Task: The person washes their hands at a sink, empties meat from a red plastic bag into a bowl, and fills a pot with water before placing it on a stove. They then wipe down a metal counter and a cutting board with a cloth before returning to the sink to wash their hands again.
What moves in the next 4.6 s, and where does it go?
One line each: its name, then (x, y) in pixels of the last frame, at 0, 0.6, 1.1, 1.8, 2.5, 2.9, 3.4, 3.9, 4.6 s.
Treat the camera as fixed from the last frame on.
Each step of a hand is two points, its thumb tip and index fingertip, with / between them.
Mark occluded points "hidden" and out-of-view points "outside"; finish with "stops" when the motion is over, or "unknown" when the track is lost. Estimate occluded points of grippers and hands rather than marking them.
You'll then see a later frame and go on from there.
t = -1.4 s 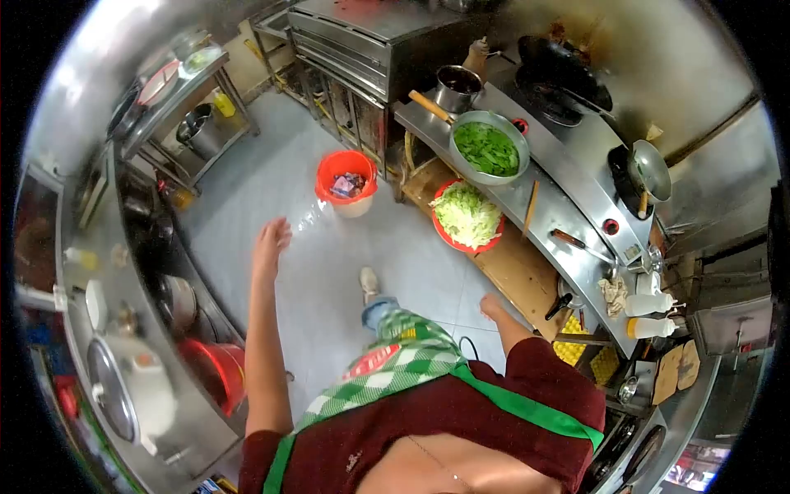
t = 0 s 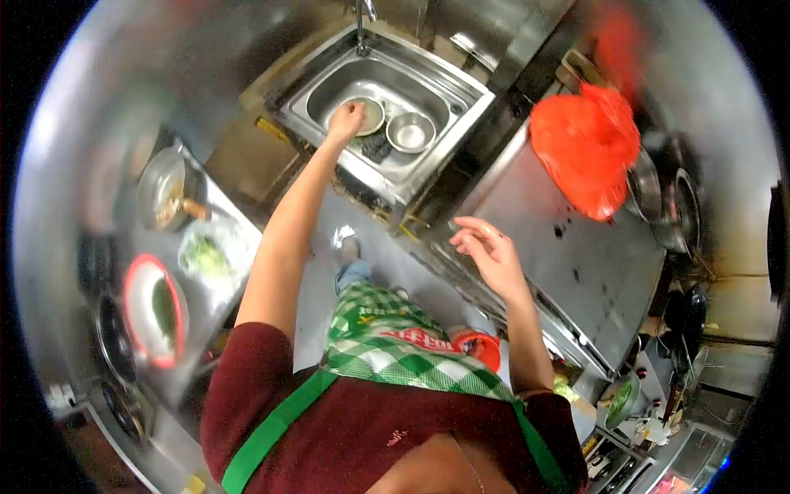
large red plastic bag: (585, 148) (585, 148) (585, 148) (585, 148) (585, 148) (578, 151) (562, 116) (557, 128) (482, 15)
chrome faucet lever: (362, 47) (363, 42) (353, 44) (349, 46) (344, 49) (340, 56) hidden hidden hidden
small piece of raw meat: hidden hidden hidden hidden hidden hidden (610, 220) (610, 220) (656, 196)
left hand: (361, 104)/(361, 110) (357, 48)/(356, 55) (365, 61)/(377, 65) (380, 74)/(391, 79) (358, 43)/(357, 48) (349, 51)/(347, 58) (456, 98)/(462, 87) (554, 102)/(554, 91) outside
right hand: (467, 239)/(459, 224) (462, 92)/(462, 93) (381, 56)/(372, 61) (380, 80)/(379, 83) (423, 87)/(427, 84) (545, 162)/(558, 167) (595, 120)/(614, 118) (633, 235)/(636, 232) (655, 196)/(666, 189)

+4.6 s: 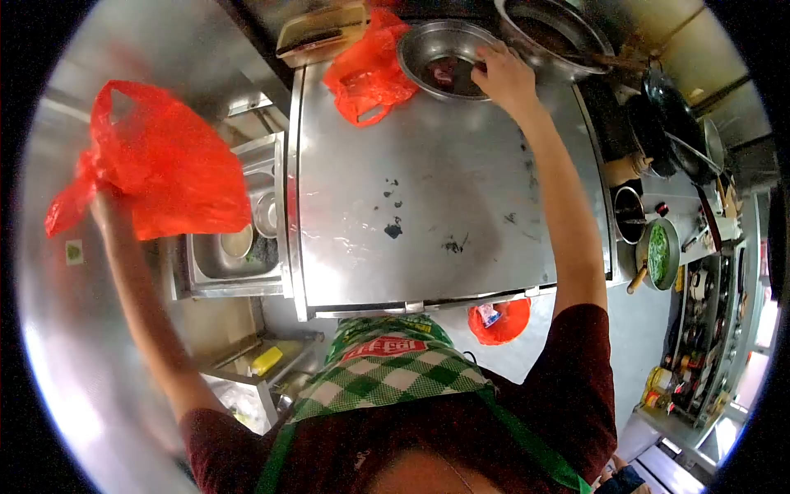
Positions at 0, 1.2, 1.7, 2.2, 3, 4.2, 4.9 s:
large red plastic bag: (160, 167) (331, 87) (271, 54) (459, 449) (578, 301) (565, 264) (596, 271)
small red plastic bag: (370, 72) (536, 365) (515, 321) (504, 310) stops
left hand: (96, 165)/(104, 151) (264, 71)/(263, 60) (252, 103)/(235, 80) (425, 452)/(406, 430) (567, 291)/(565, 292) (570, 256)/(569, 258) (591, 266)/(589, 266)
right hand: (474, 69)/(480, 47) (556, 393)/(558, 391) (528, 336)/(529, 332) (514, 388)/(515, 385) (549, 436)/(548, 436) (585, 409)/(581, 409) (729, 235)/(725, 232)

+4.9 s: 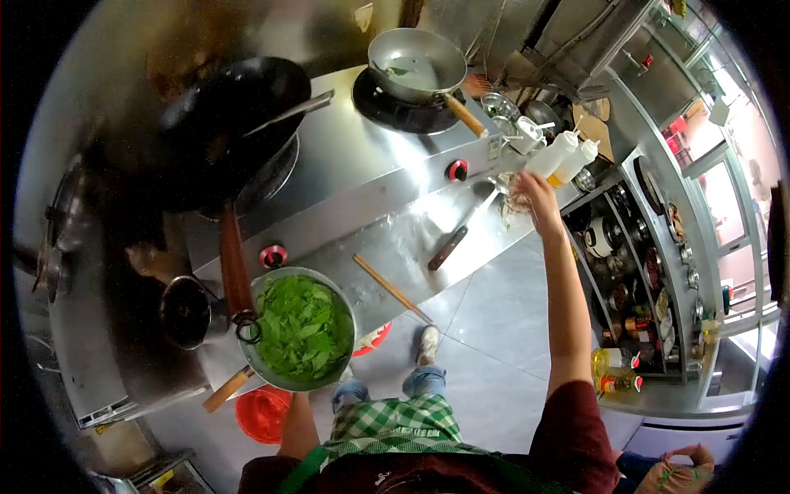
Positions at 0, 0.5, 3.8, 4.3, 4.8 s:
large red plastic bag: (306, 360) (332, 357) hidden hidden hidden
metal saucepan with wooden handle and a few leaves: (417, 67) (467, 48) hidden hidden (661, 113)
left hand: (298, 356)/(302, 354) (390, 410)/(391, 408) unknown
right hand: (523, 175)/(514, 177) (479, 112)/(480, 112) unknown

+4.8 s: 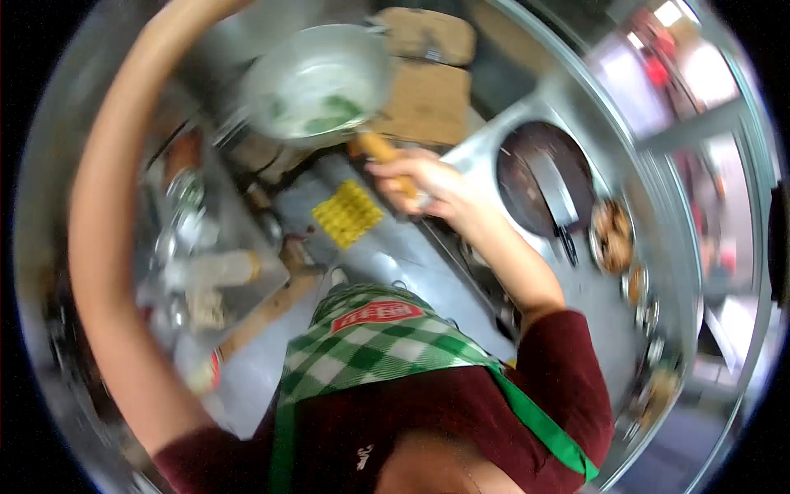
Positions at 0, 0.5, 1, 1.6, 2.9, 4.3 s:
metal saucepan with wooden handle and a few leaves: (317, 84) (333, 81) (334, 84) (318, 84) stops
right hand: (379, 165)/(387, 176) (383, 176)/(389, 181) (385, 177)/(390, 182) (382, 172)/(378, 170) (379, 173)/(372, 170) (389, 168)/(384, 163)

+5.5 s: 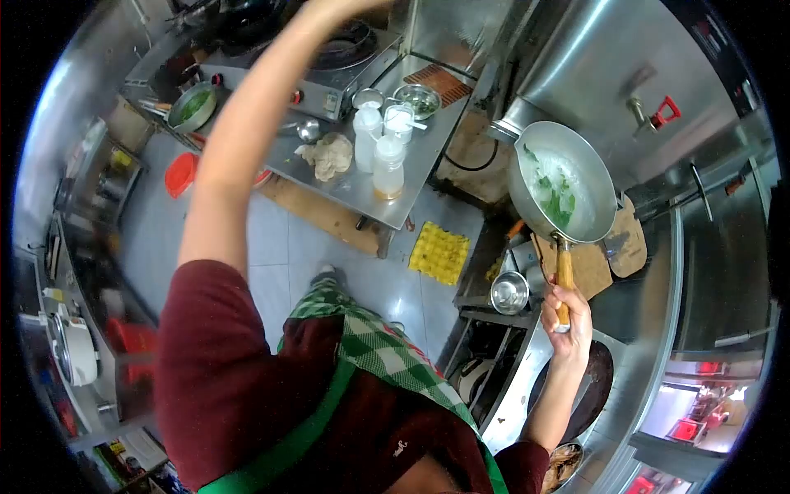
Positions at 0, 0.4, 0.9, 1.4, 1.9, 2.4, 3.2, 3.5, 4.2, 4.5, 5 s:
metal saucepan with wooden handle and a few leaves: (563, 183) (459, 87) (338, 24) (325, 23) (334, 31) stops
beige wiping cloth: (327, 156) (327, 156) (327, 156) (327, 156) (327, 156) (335, 156) (303, 377) (280, 478) outside outside outside
left hand: outside (285, 91)/(278, 93) (292, 94)/(287, 102) (291, 92)/(297, 102) (294, 91)/(284, 99) (334, 172)/(338, 152) (292, 374)/(310, 376) (270, 488)/(286, 490) (400, 442)/(398, 433) (397, 479)/(396, 472) (384, 480)/(380, 472)
right hand: (559, 288)/(555, 278) (445, 170)/(445, 167) (315, 52)/(319, 55) (305, 43)/(308, 45) (299, 93)/(298, 99) (318, 261)/(331, 259) (270, 389)/(301, 396) (276, 485)/(288, 486) outside outside outside

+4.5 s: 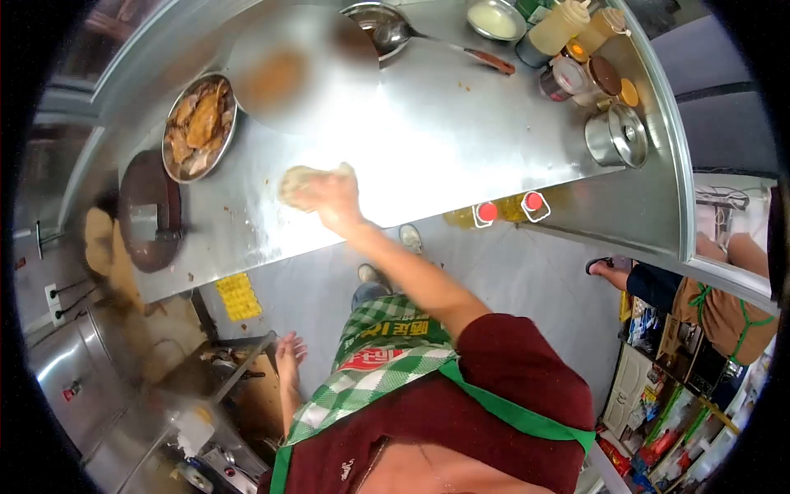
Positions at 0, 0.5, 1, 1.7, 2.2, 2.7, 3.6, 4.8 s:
beige wiping cloth: (309, 186) (390, 78) (400, 82) (284, 134) (225, 211) (200, 233) (154, 310) (208, 271)
left hand: (290, 340)/(295, 334) (309, 343)/(314, 341) (291, 354)/(297, 349) (309, 367)/(315, 362) (286, 365)/(292, 362) (265, 393)/(271, 390) (265, 405)/(270, 400) (243, 353)/(251, 352)
right hand: (313, 189)/(309, 184) (374, 89)/(370, 73) (409, 96)/(392, 78) (280, 155)/(267, 140) (233, 209)/(217, 198) (199, 248)/(188, 229) (146, 302)/(144, 296) (203, 262)/(200, 259)

